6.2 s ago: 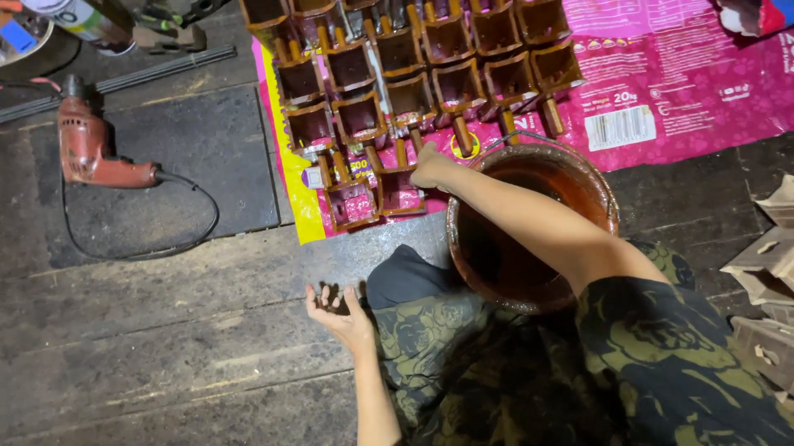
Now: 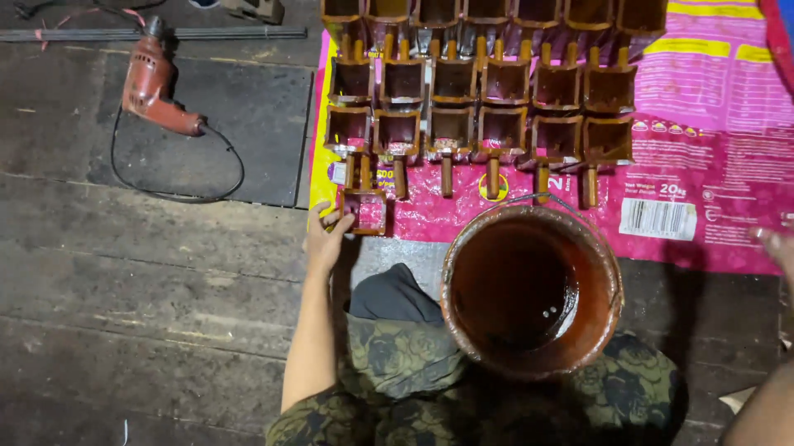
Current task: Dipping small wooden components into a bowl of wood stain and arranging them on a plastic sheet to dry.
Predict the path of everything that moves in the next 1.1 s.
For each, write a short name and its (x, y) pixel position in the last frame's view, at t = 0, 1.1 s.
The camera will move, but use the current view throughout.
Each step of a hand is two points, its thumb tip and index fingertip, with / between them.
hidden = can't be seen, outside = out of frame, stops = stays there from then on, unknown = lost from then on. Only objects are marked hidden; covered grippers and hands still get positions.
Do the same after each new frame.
stained wooden piece with peg: (363, 211) (392, 303)
left hand: (354, 216)/(331, 205) (368, 296)/(330, 284)
right hand: (753, 242)/(759, 221) (415, 335)/(454, 288)

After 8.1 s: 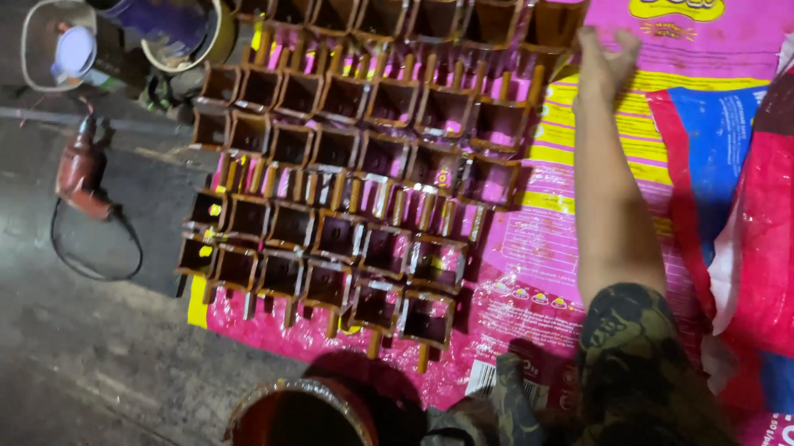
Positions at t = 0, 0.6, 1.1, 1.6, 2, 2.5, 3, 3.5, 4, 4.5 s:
right hand: (582, 30)/(614, 32) (365, 261)/(362, 229) (296, 371)/(316, 340) (206, 329)/(190, 303) (385, 368)/(384, 333) unknown

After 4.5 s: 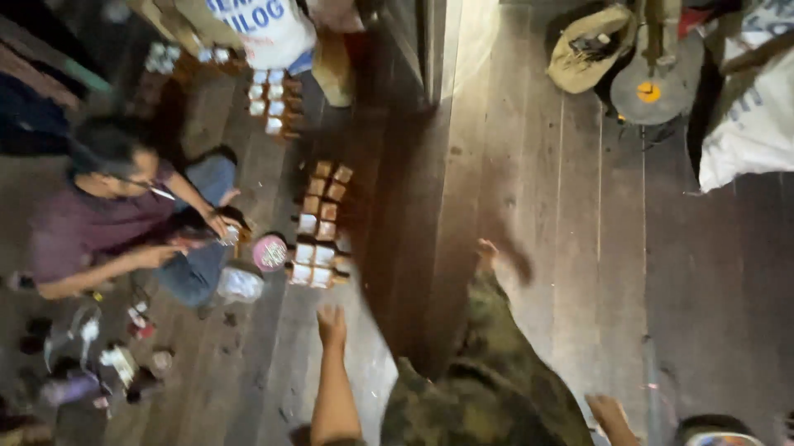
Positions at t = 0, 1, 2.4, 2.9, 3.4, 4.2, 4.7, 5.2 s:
yellowish plastic jerrycan: (333, 72) (333, 72) (356, 105) (406, 249) (493, 413) outside outside outside
red plastic funnel: hidden (342, 19) hidden hidden (288, 280) outside outside outside
left hand: (340, 299)/(320, 300) (340, 71)/(327, 71) (335, 53)/(321, 65) (390, 220)/(401, 238) (471, 442)/(490, 432) outside outside outside
right hand: (582, 391)/(584, 402) (393, 55)/(399, 56) unknown

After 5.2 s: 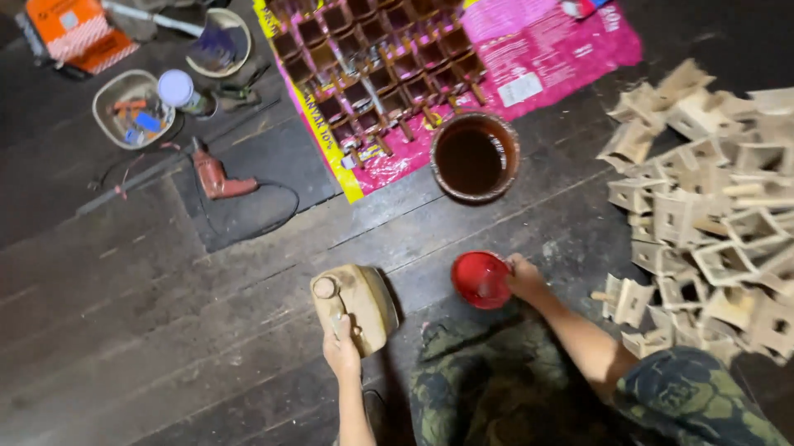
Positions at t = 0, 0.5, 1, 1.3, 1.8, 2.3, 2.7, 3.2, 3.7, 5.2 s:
yellowish plastic jerrycan: (354, 308) (348, 297) (340, 282) (328, 281) (325, 289) (336, 293) (334, 292) (324, 290) stops
red plastic funnel: (481, 279) (400, 223) (388, 217) (379, 221) (401, 218) stops
left hand: (344, 317)/(350, 321) (329, 312)/(346, 311) (342, 290)/(330, 289) (336, 291)/(327, 291) (324, 290)/(310, 299) (323, 291)/(310, 301) (322, 289)/(310, 301) (313, 302)/(296, 308) (316, 297)/(299, 305) (316, 295)/(298, 302)
right hand: (505, 272)/(508, 267) (421, 224)/(415, 214) (430, 230)/(426, 218) (384, 227)/(375, 219) (304, 281)/(301, 271) (300, 281)/(300, 271) (292, 292)/(279, 267) (303, 289)/(301, 292) (311, 280)/(311, 279) (297, 282)/(297, 276)

